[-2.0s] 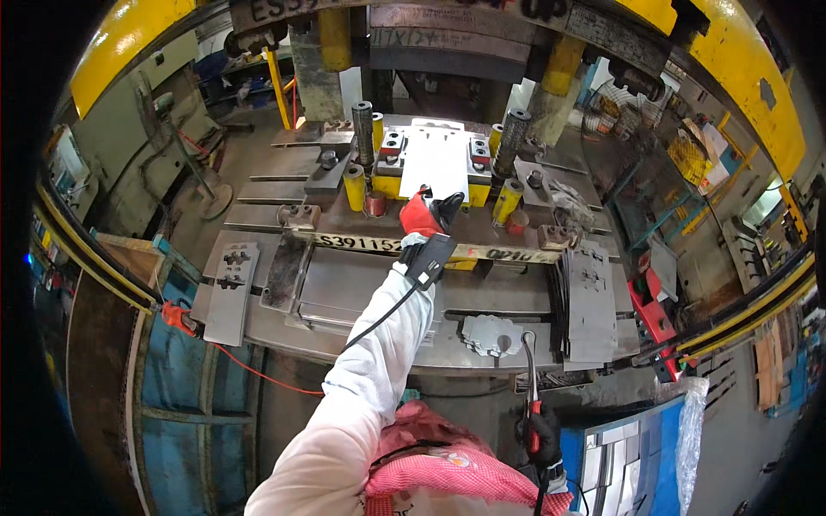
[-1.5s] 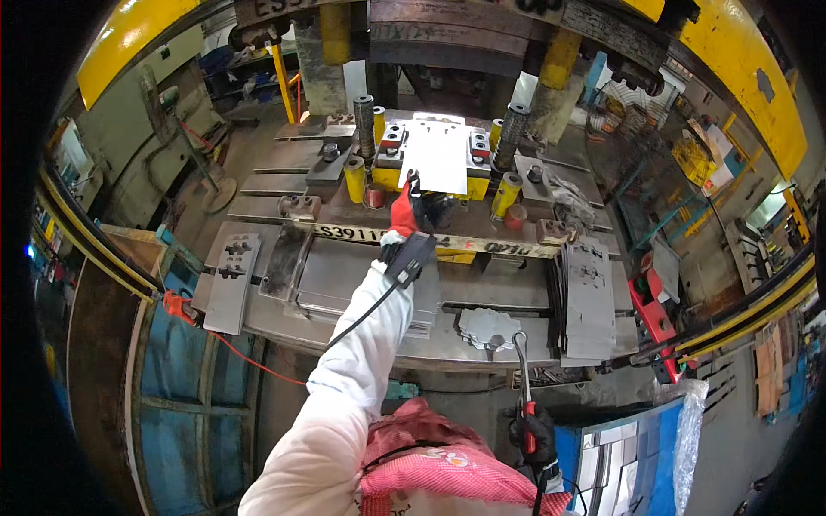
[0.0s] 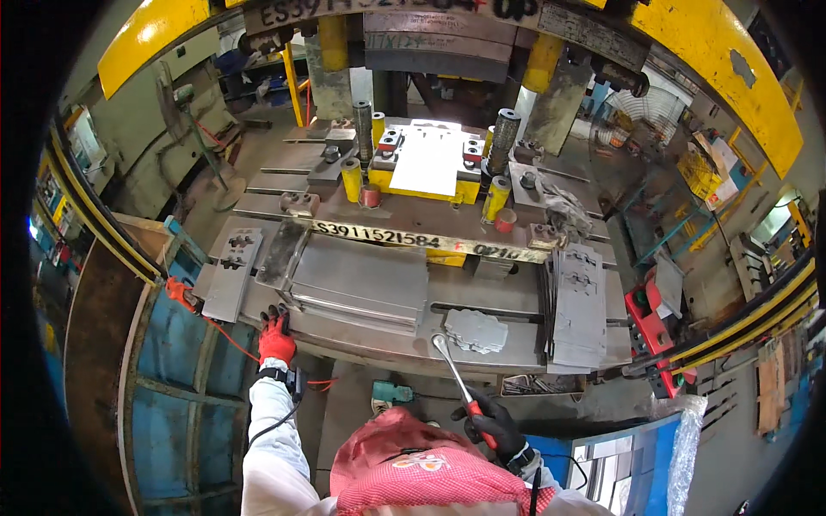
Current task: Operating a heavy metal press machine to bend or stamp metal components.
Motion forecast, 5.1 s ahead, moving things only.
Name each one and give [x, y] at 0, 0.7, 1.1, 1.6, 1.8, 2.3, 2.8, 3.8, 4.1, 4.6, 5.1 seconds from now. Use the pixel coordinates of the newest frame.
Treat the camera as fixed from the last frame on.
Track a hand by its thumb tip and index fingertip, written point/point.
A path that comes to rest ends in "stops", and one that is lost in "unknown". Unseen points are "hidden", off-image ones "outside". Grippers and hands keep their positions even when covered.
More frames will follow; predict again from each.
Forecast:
red-handled magnetic pickup tool: [465, 392] [454, 411] [457, 410] [466, 179] [471, 169] [505, 376] [524, 366] [466, 210] [462, 195] [473, 195] [489, 328]
rectangular metal sheet: [429, 159] [429, 159] [429, 159] [429, 159] [429, 159] [430, 161] [357, 196] [423, 182] [416, 170] [425, 171] [424, 174]
small stamped metal piece: hidden hidden hidden hidden [438, 133] [482, 313] [474, 326] hidden hidden hidden hidden
left hand: [290, 338]/[282, 312] [289, 338]/[282, 313] [287, 335]/[282, 310] [295, 345]/[285, 320] [298, 340]/[286, 323] [417, 184]/[431, 184] [329, 226]/[336, 213] [371, 230]/[396, 234] [394, 220]/[422, 226] [404, 209]/[425, 208] [402, 209]/[422, 209]
right hand: [474, 419]/[468, 391] [467, 436]/[457, 407] [473, 433]/[461, 401] [472, 194]/[464, 188] [476, 170]/[470, 172] [506, 400]/[508, 377] [519, 400]/[527, 363] [470, 231]/[464, 220] [466, 203]/[457, 201] [475, 204]/[467, 198] [500, 354]/[486, 339]

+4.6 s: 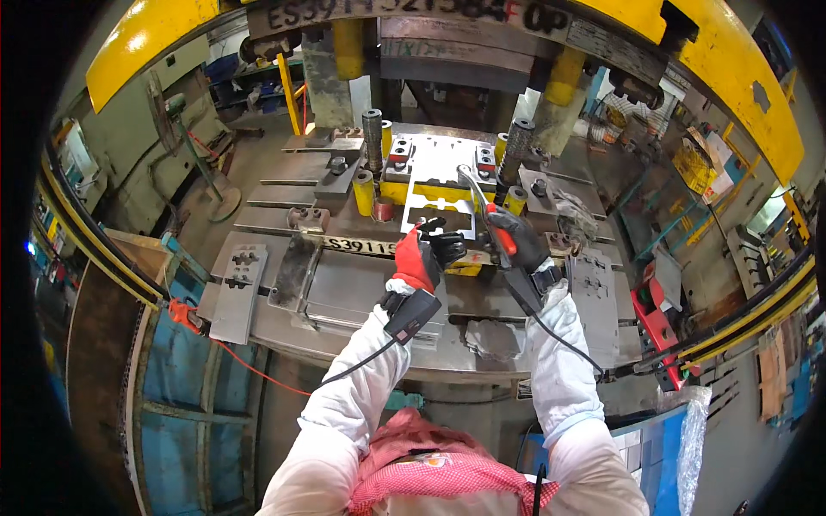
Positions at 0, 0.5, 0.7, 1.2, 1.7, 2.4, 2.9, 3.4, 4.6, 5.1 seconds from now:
red-handled magnetic pickup tool: [487, 206] [511, 338] [512, 398] [498, 420] [494, 414] [497, 416] [509, 382] [487, 176] [510, 360] [531, 380]
rectangular metal sheet: [440, 184] [439, 187] [436, 187] [440, 187] [439, 187] [440, 211] [442, 190] [452, 189] [65, 368] hidden
small stamped metal piece: hidden [476, 287] [489, 338] [494, 338] [494, 338] [494, 338] [494, 338] hidden hidden hidden
small stamped metal piece: hidden hidden hidden hidden hidden hidden hidden [456, 152] [490, 338] [490, 338]
left hand: [417, 222]/[438, 220] [416, 223]/[436, 221] [413, 222]/[431, 220] [411, 220]/[432, 220] [411, 220]/[431, 219] [410, 220]/[429, 218] [407, 219]/[430, 219] [426, 224]/[443, 221] [107, 378]/[110, 375] [228, 403]/[234, 398]
right hand: [490, 215]/[480, 209] [525, 363]/[508, 349] [523, 418]/[508, 410] [511, 436]/[498, 426] [506, 432]/[493, 420] [508, 435]/[496, 417] [521, 408]/[508, 383] [484, 191]/[479, 179] [514, 382]/[516, 358] [529, 399]/[527, 382]

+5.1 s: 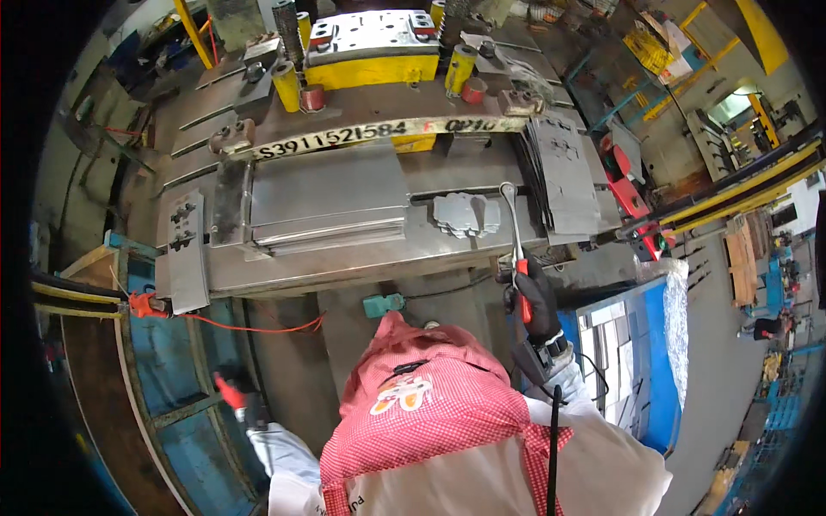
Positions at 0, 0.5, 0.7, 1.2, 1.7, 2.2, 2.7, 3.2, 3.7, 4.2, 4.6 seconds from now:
red-handled magnetic pickup tool: [519, 253] [534, 266] [530, 272] [539, 284] [526, 240] [531, 252] [542, 260] [536, 255] [534, 248] [437, 168] [466, 234]
rectangular metal sheet: [328, 188] [328, 188] [328, 188] [328, 188] [328, 188] [328, 188] [328, 188] [328, 188] [328, 188] [328, 188] [325, 212]
left hand: [218, 374]/[222, 366] [297, 319]/[300, 305] [317, 313]/[316, 296] [342, 305]/[342, 290] [345, 304]/[343, 290] [460, 267]/[464, 204] [466, 242]/[483, 191] [469, 241]/[485, 195] [462, 234]/[463, 178] [388, 286]/[373, 262] [370, 264]/[364, 236]
right hand: [522, 275]/[515, 256] [533, 286]/[527, 276] [527, 293]/[525, 279] [530, 308]/[535, 287] [525, 268]/[529, 236] [530, 276]/[525, 254] [541, 282]/[534, 269] [535, 279]/[532, 258] [532, 273]/[528, 249] [458, 188]/[442, 173] [488, 259]/[469, 235]

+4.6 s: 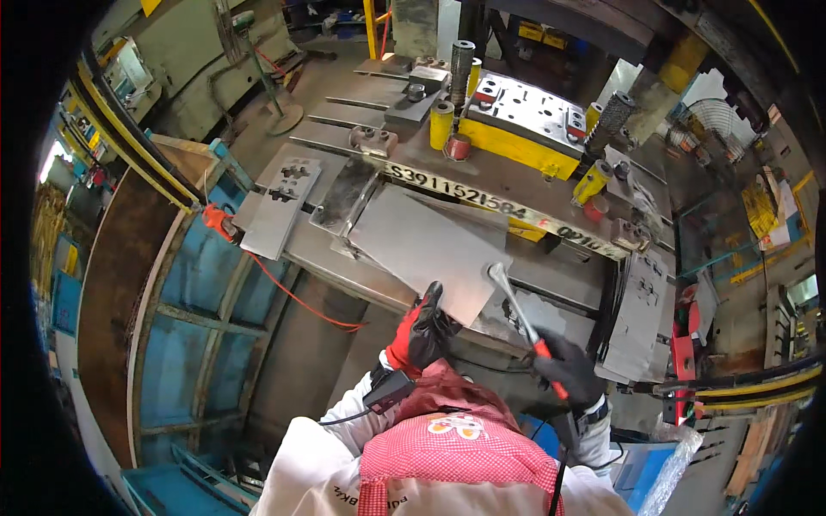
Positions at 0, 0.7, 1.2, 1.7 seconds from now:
red-handled magnetic pickup tool: [530, 333] [562, 292] [559, 255] [564, 255]
rectangular metal sheet: [426, 252] [530, 152] [526, 139] [529, 141]
left hand: [440, 315]/[447, 288] [493, 195]/[508, 175] [486, 146]/[499, 148] [506, 168]/[522, 182]
right hand: [536, 364]/[533, 335] [566, 329]/[558, 300] [569, 286]/[556, 263] [575, 284]/[562, 263]

